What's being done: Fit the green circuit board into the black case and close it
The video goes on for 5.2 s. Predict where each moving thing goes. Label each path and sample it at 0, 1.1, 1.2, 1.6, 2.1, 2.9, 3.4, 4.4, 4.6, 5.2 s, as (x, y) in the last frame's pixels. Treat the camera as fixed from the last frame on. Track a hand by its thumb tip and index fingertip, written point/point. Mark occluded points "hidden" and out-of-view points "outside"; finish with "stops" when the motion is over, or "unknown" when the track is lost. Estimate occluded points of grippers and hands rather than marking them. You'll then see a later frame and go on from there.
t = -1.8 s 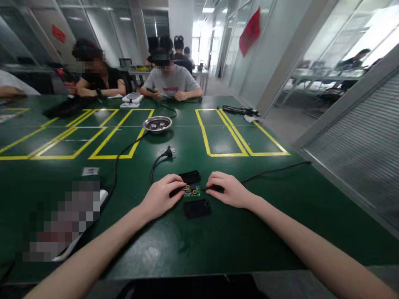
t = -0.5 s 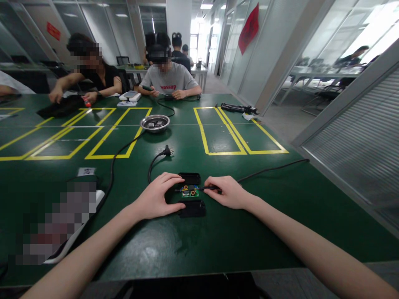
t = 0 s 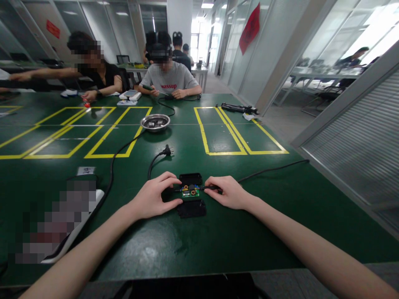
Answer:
green circuit board with attached power cord: (190, 191) (193, 203) (193, 204) (193, 205) (193, 204) (191, 200) (191, 202) stops
black case top half: (190, 179) (190, 179) (190, 179) (190, 179) (190, 179) (190, 179) (190, 179) (192, 190) (193, 190) (192, 196)
left hand: (180, 200)/(182, 187) (179, 206)/(182, 208) (179, 205)/(181, 208) (180, 206)/(180, 212) (180, 204)/(176, 212) (180, 197)/(172, 206) (182, 196)/(185, 189) (185, 213)/(191, 184) (185, 215)/(191, 186) (186, 214)/(186, 196)
right hand: (205, 191)/(207, 192) (208, 203)/(206, 204) (207, 204)/(205, 203) (207, 204)/(204, 206) (205, 204)/(211, 209) (200, 208)/(202, 203) (202, 202)/(193, 185) (203, 195)/(194, 192) (201, 194)/(193, 191) (200, 204)/(195, 197)

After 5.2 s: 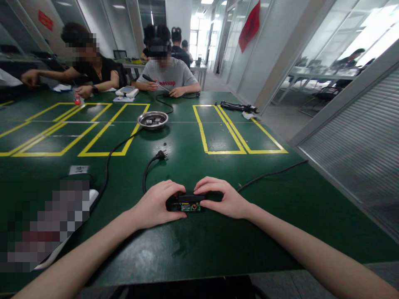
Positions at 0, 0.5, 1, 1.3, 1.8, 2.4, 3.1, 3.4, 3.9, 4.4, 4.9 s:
black case top half: (190, 197) (190, 199) (190, 199) (189, 198) (190, 203) (189, 195) (190, 199) (191, 196) (190, 200) (226, 151) (249, 146)
black case bottom half: (191, 210) (191, 211) (191, 208) (190, 206) (190, 209) (188, 200) (190, 204) (191, 201) (190, 207) (225, 155) (247, 150)
left hand: (184, 214)/(184, 196) (183, 215)/(182, 200) (186, 206)/(183, 200) (189, 209)/(187, 196) (194, 213)/(191, 198) (188, 200)/(192, 194) (189, 206)/(185, 199) (190, 206)/(184, 197) (192, 208)/(184, 203) (181, 193)/(184, 189) (184, 198)/(184, 197)
right hand: (199, 204)/(193, 197) (199, 210)/(193, 201) (198, 208)/(190, 200) (195, 206)/(190, 196) (194, 210)/(190, 203) (198, 203)/(195, 204) (193, 208)/(193, 196) (194, 205)/(192, 195) (194, 213)/(182, 198) (226, 156)/(225, 141) (245, 149)/(245, 141)

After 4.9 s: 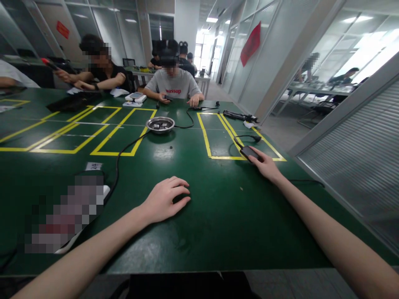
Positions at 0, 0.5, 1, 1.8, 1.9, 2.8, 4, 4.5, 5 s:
green circuit board with attached power cord: hidden hidden hidden (258, 154) (259, 153) (253, 157) (199, 210) (199, 205) (197, 199)
black case top half: (249, 153) (257, 152) (254, 152) (257, 149) (257, 148) (248, 149) (193, 190) (191, 183) (194, 184)
black case bottom half: (248, 156) (256, 156) (256, 156) (251, 156) (251, 156) (246, 159) (199, 221) (200, 214) (200, 214)
left hand: (188, 198)/(189, 197) (189, 198)/(189, 199) (190, 200)/(189, 201) (190, 203)/(190, 204) (190, 203)/(190, 204) (191, 203)/(191, 205) (196, 217)/(197, 202) (189, 201)/(188, 204) (186, 199)/(185, 203)
right hand: (246, 156)/(246, 148) (249, 157)/(256, 147) (253, 155)/(257, 149) (251, 157)/(259, 148) (253, 156)/(263, 145) (246, 159)/(247, 157) (201, 218)/(193, 209) (198, 213)/(191, 191) (204, 206)/(194, 195)

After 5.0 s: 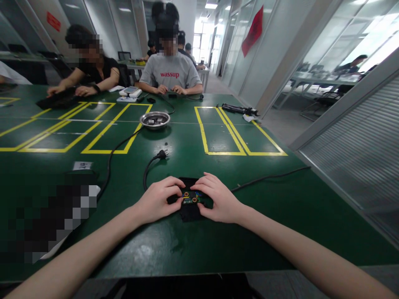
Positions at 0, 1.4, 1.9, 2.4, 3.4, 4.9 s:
green circuit board with attached power cord: (193, 198) (190, 191) (189, 214) (190, 204) (190, 198) (190, 200)
black case bottom half: (192, 213) (192, 213) (192, 213) (191, 213) (190, 205) (191, 206)
left hand: (180, 197)/(180, 202) (173, 192)/(173, 193) (172, 216)/(165, 217) (178, 204)/(179, 205) (180, 197)/(175, 202) (181, 205)/(187, 176)
right hand: (200, 204)/(189, 194) (203, 194)/(200, 191) (203, 211)/(201, 213) (202, 203)/(201, 205) (197, 204)/(199, 200) (195, 184)/(190, 177)

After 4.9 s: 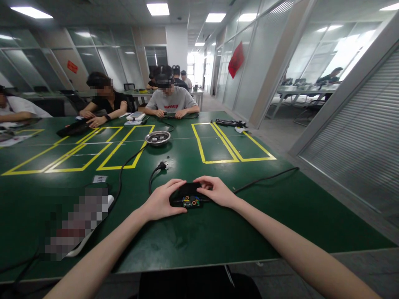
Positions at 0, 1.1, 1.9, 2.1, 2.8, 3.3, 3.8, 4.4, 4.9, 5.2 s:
black case top half: (190, 189) (190, 194) (191, 192) (191, 193) (193, 200) (193, 201) (193, 201) (191, 197) stops
left hand: (185, 211)/(189, 183) (186, 211)/(188, 187) (186, 210)/(190, 188) (187, 209)/(189, 191) (187, 204)/(191, 201) (189, 206)/(189, 200) (192, 207)/(195, 200) (188, 196)/(190, 196) (191, 203)/(190, 194) (191, 203)/(189, 196)
right hand: (196, 190)/(192, 185) (198, 192)/(196, 191) (198, 194)/(198, 193) (198, 196)/(196, 193) (199, 209)/(195, 200) (197, 206)/(196, 201) (196, 209)/(196, 204) (197, 201)/(195, 203) (195, 203)/(192, 194) (194, 202)/(191, 194)

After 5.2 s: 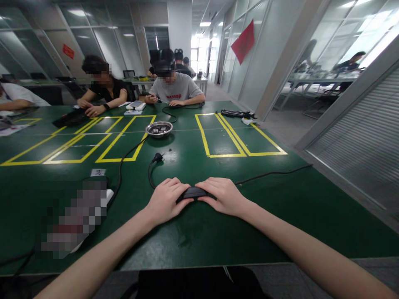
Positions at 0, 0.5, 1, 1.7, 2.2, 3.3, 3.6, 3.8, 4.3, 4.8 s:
green circuit board with attached power cord: hidden hidden hidden hidden hidden (270, 149) (267, 150) (261, 154) (198, 211) (196, 198)
black case top half: (195, 192) (194, 191) (209, 172) (265, 147) hidden hidden hidden hidden (188, 199) (192, 181)
black case bottom half: (195, 197) (195, 198) (207, 176) (263, 151) hidden (261, 151) (258, 152) (251, 155) (189, 225) (194, 209)
left hand: (193, 198)/(191, 191) (192, 197)/(192, 191) (188, 191)/(194, 178) (190, 198)/(192, 201) (190, 198)/(192, 202) (190, 199)/(192, 203) (190, 199)/(192, 203) (191, 200)/(193, 201) (192, 205)/(193, 200) (190, 200)/(192, 195)
right hand: (197, 198)/(194, 189) (197, 203)/(187, 191) (208, 178)/(201, 164) (259, 149)/(264, 143) unknown

